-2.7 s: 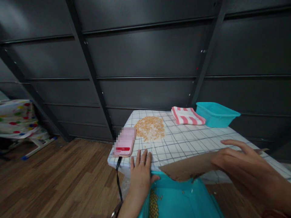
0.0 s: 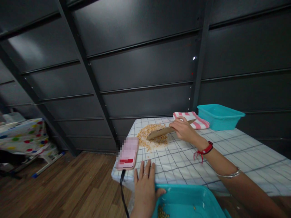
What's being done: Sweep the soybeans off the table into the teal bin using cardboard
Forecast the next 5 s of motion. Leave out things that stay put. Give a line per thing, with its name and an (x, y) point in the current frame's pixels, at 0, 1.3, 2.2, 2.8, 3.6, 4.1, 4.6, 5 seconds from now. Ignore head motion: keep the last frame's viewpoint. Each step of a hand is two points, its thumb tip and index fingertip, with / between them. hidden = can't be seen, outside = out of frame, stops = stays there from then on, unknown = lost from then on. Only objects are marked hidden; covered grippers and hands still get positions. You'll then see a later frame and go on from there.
brown cardboard piece: (168, 130) (169, 131) (174, 134) (176, 135) (180, 136) (184, 139) (188, 140) (194, 149)
right hand: (176, 128)/(169, 128) (174, 126)/(169, 127) (179, 130)/(174, 131) (179, 130)/(175, 131) (185, 132)/(180, 132) (189, 135)/(184, 136) (194, 137)/(187, 137) (204, 146)/(195, 147)

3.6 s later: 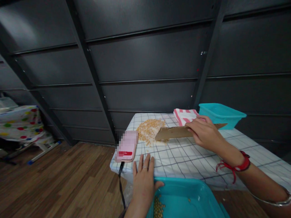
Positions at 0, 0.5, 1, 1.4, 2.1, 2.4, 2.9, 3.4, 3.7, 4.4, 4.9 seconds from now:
brown cardboard piece: (184, 132) (189, 136) (193, 137) (200, 146) (206, 156) (205, 151) (208, 159) (211, 164) (215, 167) (212, 167) (211, 169)
right hand: (190, 128)/(185, 128) (194, 131)/(188, 132) (199, 134)/(191, 134) (210, 143)/(200, 144) (221, 152)/(210, 154) (219, 149)/(206, 149) (225, 156)/(211, 157) (237, 166)/(218, 166) (240, 170)/(222, 170) (232, 169)/(215, 168) (230, 171)/(214, 171)

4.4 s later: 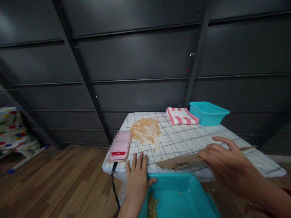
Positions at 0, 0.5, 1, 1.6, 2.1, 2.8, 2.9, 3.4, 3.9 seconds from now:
brown cardboard piece: (196, 159) (195, 161) (197, 164) (202, 185) (190, 144) (189, 143) (193, 144) (184, 136) (173, 131)
right hand: (213, 159)/(199, 160) (211, 161)/(198, 162) (220, 167)/(203, 167) (230, 190)/(206, 188) (200, 144)/(187, 144) (202, 143)/(191, 143) (207, 144)/(196, 145) (191, 136)/(182, 136) (178, 130)/(171, 130)

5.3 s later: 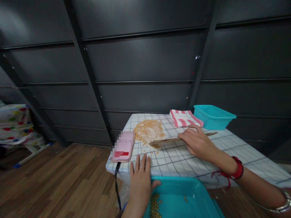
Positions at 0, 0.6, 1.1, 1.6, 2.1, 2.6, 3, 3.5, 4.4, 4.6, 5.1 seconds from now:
brown cardboard piece: (180, 140) (185, 143) (187, 150) (186, 148) (190, 156) (190, 154) (193, 160) (191, 157) (195, 163) (196, 165) (198, 162)
right hand: (187, 139)/(178, 139) (197, 142)/(187, 142) (202, 149)/(190, 151) (200, 148)/(188, 148) (206, 155)/(194, 157) (205, 153)/(193, 154) (212, 159)/(200, 163) (207, 156)/(195, 159) (213, 161)/(202, 166) (216, 163)/(204, 170) (218, 163)/(205, 165)

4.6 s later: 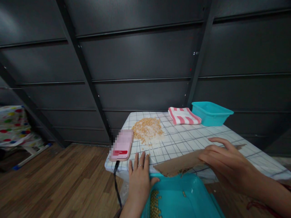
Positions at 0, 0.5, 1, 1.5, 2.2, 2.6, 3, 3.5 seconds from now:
brown cardboard piece: (193, 161) (195, 158) (196, 165) (200, 177) (202, 164) (201, 164) (192, 150) (187, 140)
left hand: (154, 175)/(148, 155) (154, 177)/(148, 155) (153, 176)/(148, 155) (148, 175)/(147, 155) (154, 176)/(148, 155) stops
right hand: (213, 159)/(201, 165) (215, 158)/(202, 161) (217, 164)/(206, 170) (228, 173)/(214, 177) (223, 163)/(210, 167) (220, 162)/(208, 167) (207, 148)/(195, 150) (199, 139)/(188, 139)

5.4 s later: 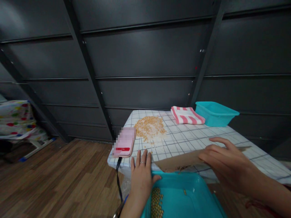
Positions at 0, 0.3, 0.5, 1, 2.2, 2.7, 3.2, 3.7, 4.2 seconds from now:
brown cardboard piece: (195, 159) (200, 157) (205, 156) (186, 130) (184, 119) (172, 119) (168, 126) (165, 129) (164, 129)

